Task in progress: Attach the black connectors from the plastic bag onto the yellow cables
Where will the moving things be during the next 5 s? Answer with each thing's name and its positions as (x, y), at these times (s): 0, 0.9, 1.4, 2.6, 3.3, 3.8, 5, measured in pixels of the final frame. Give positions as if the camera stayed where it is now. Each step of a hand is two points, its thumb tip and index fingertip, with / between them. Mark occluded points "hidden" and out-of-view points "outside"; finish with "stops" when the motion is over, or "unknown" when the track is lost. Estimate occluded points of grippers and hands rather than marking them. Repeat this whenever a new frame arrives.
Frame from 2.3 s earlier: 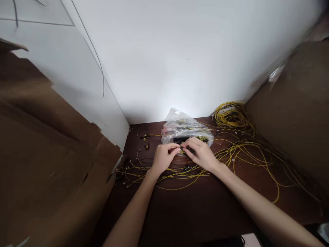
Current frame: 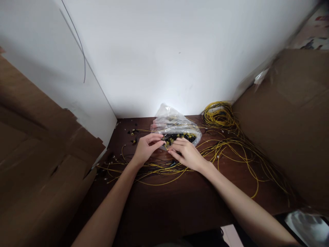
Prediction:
yellow cable: (164, 148) (169, 153) stops
small black and yellow connector: hidden hidden hidden hidden hidden (181, 139) (171, 144)
left hand: (165, 143)/(164, 137) (169, 147)/(169, 144) (169, 148)/(170, 144) (169, 149)/(170, 147) (167, 146)/(170, 144) (167, 146)/(170, 147) (168, 147)/(169, 142)
right hand: (169, 151)/(169, 154) (171, 146)/(171, 148) (172, 146)/(172, 148) (172, 148)/(175, 153) (177, 143)/(174, 143) (185, 139)/(181, 140) (175, 149)/(170, 149)

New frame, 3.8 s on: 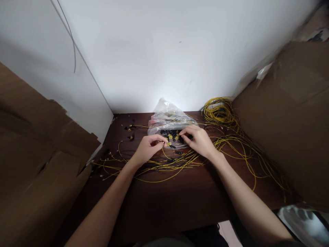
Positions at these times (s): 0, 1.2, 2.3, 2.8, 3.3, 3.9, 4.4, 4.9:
small black and yellow connector: (179, 135) (169, 141) (171, 138) (168, 140) stops
right hand: (183, 135)/(180, 137) (173, 146)/(168, 145) (172, 140)/(173, 139) (171, 143)/(170, 144) (171, 142)/(171, 145) (170, 144)/(170, 145) (169, 144)/(168, 146) (171, 143)/(167, 143)

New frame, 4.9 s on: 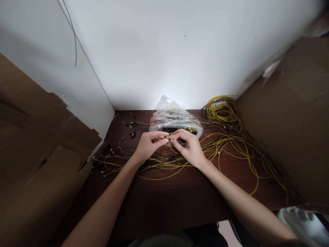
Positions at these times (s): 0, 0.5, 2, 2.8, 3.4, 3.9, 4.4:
left hand: (168, 141)/(169, 135) (170, 141)/(169, 140) (172, 145)/(172, 140) (171, 145)/(172, 140) (171, 145)/(172, 142) stops
right hand: (173, 140)/(168, 140) (180, 133)/(176, 132) (176, 138)/(175, 137) (174, 142)/(171, 141) stops

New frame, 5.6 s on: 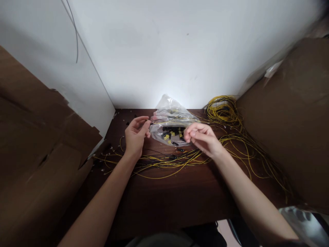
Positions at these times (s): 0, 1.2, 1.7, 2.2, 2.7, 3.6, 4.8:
yellow cable: (169, 128) (173, 122) (173, 121) hidden hidden hidden hidden
yellow cable: hidden hidden hidden hidden (161, 155) (150, 162) (138, 163)
left hand: (152, 123)/(149, 119) (136, 128)/(140, 127) (156, 132)/(160, 131) (169, 149)/(171, 153) (171, 150)/(169, 154) (169, 155)/(166, 165) (167, 140)/(164, 148)
right hand: (190, 135)/(188, 133) (210, 125)/(211, 121) (194, 129)/(189, 127) (177, 153)/(173, 155) (179, 142)/(178, 144) (196, 126)/(195, 127) (159, 164)/(157, 166)

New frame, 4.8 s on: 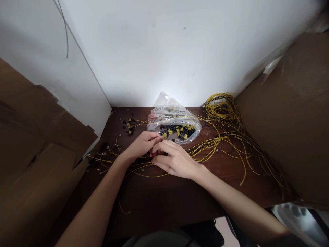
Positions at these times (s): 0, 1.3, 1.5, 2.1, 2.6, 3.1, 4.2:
yellow cable: (135, 163) (146, 158) (146, 155) (144, 156) stops
small black connector: hidden (170, 138) (172, 137) (171, 139) (167, 140) (165, 144) (165, 144)
left hand: (164, 138)/(161, 147) (163, 149)/(167, 145) (162, 145)/(165, 142) stops
right hand: (156, 163)/(154, 165) (173, 137)/(169, 138) (174, 137)/(170, 137) (174, 138)/(169, 139) (172, 141)/(167, 140) (169, 147)/(166, 146) (169, 146)/(168, 148)

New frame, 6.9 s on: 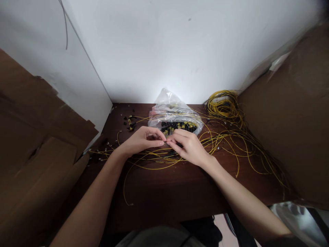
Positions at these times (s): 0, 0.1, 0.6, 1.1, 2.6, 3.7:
small black connector: (166, 141) (166, 141) (165, 139) (164, 141) (169, 136) (170, 136)
left hand: (165, 144)/(166, 143) (165, 143)/(166, 142) (163, 141)/(166, 138) (165, 142)/(163, 138) (167, 156)/(168, 157) (170, 139)/(171, 135)
right hand: (170, 142)/(168, 143) (170, 143)/(168, 143) (170, 141)/(166, 141) (167, 143)/(165, 140) (172, 137)/(168, 135) (169, 138)/(173, 137)

